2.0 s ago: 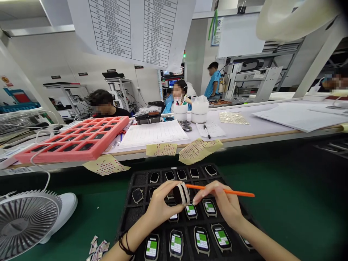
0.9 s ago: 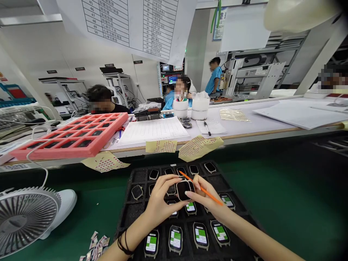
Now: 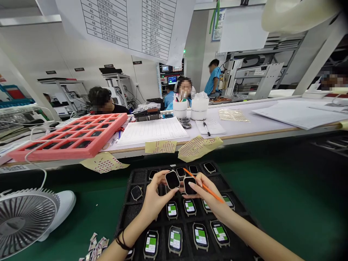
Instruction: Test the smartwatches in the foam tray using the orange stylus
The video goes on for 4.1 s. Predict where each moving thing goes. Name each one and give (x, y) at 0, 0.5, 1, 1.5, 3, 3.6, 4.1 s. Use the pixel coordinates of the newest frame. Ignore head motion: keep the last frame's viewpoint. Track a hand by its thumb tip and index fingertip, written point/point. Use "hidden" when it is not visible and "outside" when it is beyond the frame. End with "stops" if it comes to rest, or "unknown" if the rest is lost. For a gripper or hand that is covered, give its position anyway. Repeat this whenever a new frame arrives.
orange stylus: (204, 186) (207, 183) (227, 183) (185, 209) (196, 184) (193, 188) (194, 188)
silver smartwatch body: (172, 180) (166, 177) (131, 220) hidden (131, 216) stops
silver smartwatch body: (190, 186) (194, 183) (215, 184) stops
silver smartwatch body: hidden (152, 212) (152, 212) (152, 212) (169, 185) stops
silver smartwatch body: (172, 210) (172, 210) (172, 210) (172, 210) (184, 189) (181, 192) (181, 193)
left hand: (175, 188)/(169, 173) (169, 185)/(163, 172) (134, 211)/(137, 210) (146, 212)/(146, 213) (169, 180)/(170, 177) (168, 182)/(170, 180) (169, 184)/(170, 180)
right hand: (191, 182)/(202, 187) (195, 177)/(205, 183) (215, 179)/(226, 186) (177, 206)/(180, 213) (183, 186)/(180, 182) (182, 193)/(179, 186) (183, 192)/(179, 186)

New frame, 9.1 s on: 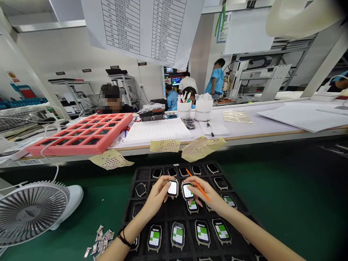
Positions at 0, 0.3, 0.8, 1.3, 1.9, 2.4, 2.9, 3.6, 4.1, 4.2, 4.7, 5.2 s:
orange stylus: (198, 185) (197, 185) (200, 184) (197, 186) (199, 184) (197, 184) (200, 182) (198, 184) (192, 192) (194, 190) (199, 194) (194, 196)
silver smartwatch body: (172, 188) (173, 183) (171, 190) (172, 185) (172, 185) (171, 184) (169, 189) (172, 184) (177, 195) (177, 196) (183, 204) (182, 204)
silver smartwatch body: (188, 191) (186, 188) (192, 190) (188, 189) (190, 189) (186, 186) (192, 189) (189, 187) (184, 192) (184, 192) (190, 203) (189, 201)
left hand: (171, 181)/(174, 180) (176, 186)/(173, 175) (173, 182)/(173, 184) (177, 189)/(173, 179) (175, 185)/(174, 178) (176, 187)/(172, 177) (173, 181)/(172, 183) (178, 193)/(174, 177) (176, 201)/(184, 186) (177, 202)/(184, 187) (181, 209)/(188, 192) (183, 209)/(190, 193)
right hand: (187, 186)/(185, 184) (185, 193)/(184, 182) (188, 184)/(188, 185) (185, 195)/(185, 183) (185, 190)/(186, 183) (186, 191)/(184, 179) (188, 183)/(187, 183) (188, 186)/(185, 180) (182, 195)/(177, 184) (183, 197)/(177, 184) (189, 209)/(182, 196) (187, 213)/(181, 196)

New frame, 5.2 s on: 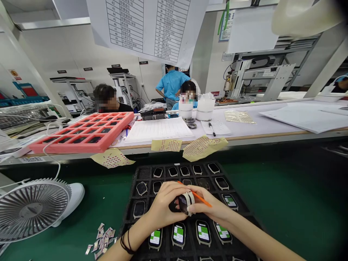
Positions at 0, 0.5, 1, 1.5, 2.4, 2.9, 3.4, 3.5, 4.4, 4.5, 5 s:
orange stylus: (196, 195) (212, 180) (221, 192) (222, 196) (221, 200) (204, 191) (204, 189) (204, 189) (185, 201) (186, 204) (217, 196)
silver smartwatch body: (183, 204) (179, 195) (178, 194) (179, 195) (179, 195) (181, 192) (175, 192) (175, 192) (155, 204) stops
silver smartwatch body: (191, 201) (185, 193) (184, 192) (185, 193) (186, 194) (188, 191) (185, 192) (185, 192) (173, 204) (172, 208) hidden
left hand: (184, 209)/(191, 193) (180, 202)/(182, 185) (183, 202)/(181, 183) (180, 202)/(181, 183) (178, 202)/(183, 183) (183, 199)/(186, 184) (189, 202)/(186, 184) (189, 202)/(186, 184) (158, 213)/(157, 199) (157, 214)/(156, 197) (198, 204)/(192, 200)
right hand: (188, 212)/(182, 196) (206, 177)/(192, 177) (218, 182)/(202, 197) (215, 185)/(199, 201) (211, 189)/(197, 206) (188, 193)/(200, 195) (187, 193)/(201, 192) (189, 190)/(201, 192) (172, 207)/(182, 205) (175, 208)/(184, 206) (208, 191)/(209, 197)

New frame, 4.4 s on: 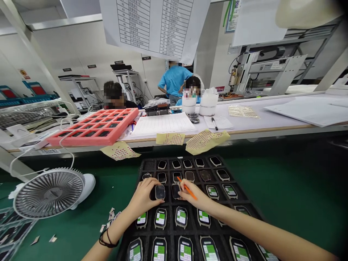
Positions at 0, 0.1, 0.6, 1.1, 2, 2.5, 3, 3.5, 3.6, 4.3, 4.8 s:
orange stylus: (188, 188) (188, 191) (217, 185) (218, 182) (203, 170) (202, 173) (203, 172) (204, 172) (205, 172) (202, 173) (202, 173)
silver smartwatch body: (195, 192) (195, 192) (195, 192) (199, 194) (181, 177) (181, 178) (182, 178) (182, 179) (182, 177) stops
silver smartwatch body: (213, 191) (213, 191) (213, 191) (211, 188) (194, 176) stops
left hand: (162, 199)/(161, 187) (162, 200)/(161, 186) (199, 192)/(193, 189) (196, 185)/(199, 189) (181, 172)/(183, 172) (183, 173)/(183, 173) (183, 174)/(184, 174) (182, 173)/(184, 173) (184, 176)/(184, 172) stops
right hand: (175, 193)/(185, 192) (178, 194)/(186, 193) (208, 180)/(210, 186) (207, 178)/(204, 182) (195, 170)/(190, 170) (194, 176)/(189, 171) (194, 175)/(190, 171) (196, 173)/(191, 171) (196, 173)/(190, 171) (193, 180)/(189, 171) (193, 180)/(189, 172)

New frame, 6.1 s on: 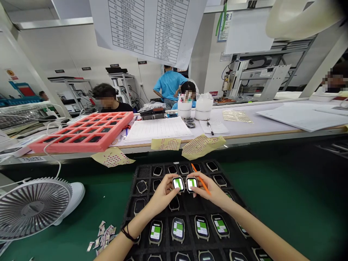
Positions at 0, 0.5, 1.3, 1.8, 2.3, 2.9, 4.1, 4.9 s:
orange stylus: (201, 179) (201, 178) (201, 179) (201, 178) (202, 178) (201, 178) (196, 183) (196, 192)
silver smartwatch body: (178, 184) (178, 184) (176, 183) (174, 186) (176, 184) (174, 186) (181, 191) (184, 201)
silver smartwatch body: (192, 184) (193, 184) (193, 184) (192, 186) (194, 184) (192, 184) (187, 189) (190, 199)
left hand: (182, 188)/(179, 178) (179, 183)/(178, 177) (178, 182)/(177, 177) (176, 179)/(175, 180) (181, 188)/(176, 178) (176, 179)/(176, 180) (180, 196)/(187, 182) (188, 208)/(191, 188)
right hand: (190, 187)/(188, 179) (191, 183)/(189, 178) (190, 187)/(189, 179) (192, 180)/(188, 179) (191, 183)/(190, 179) (191, 185)/(188, 178) (188, 186)/(182, 179) (189, 201)/(180, 189)

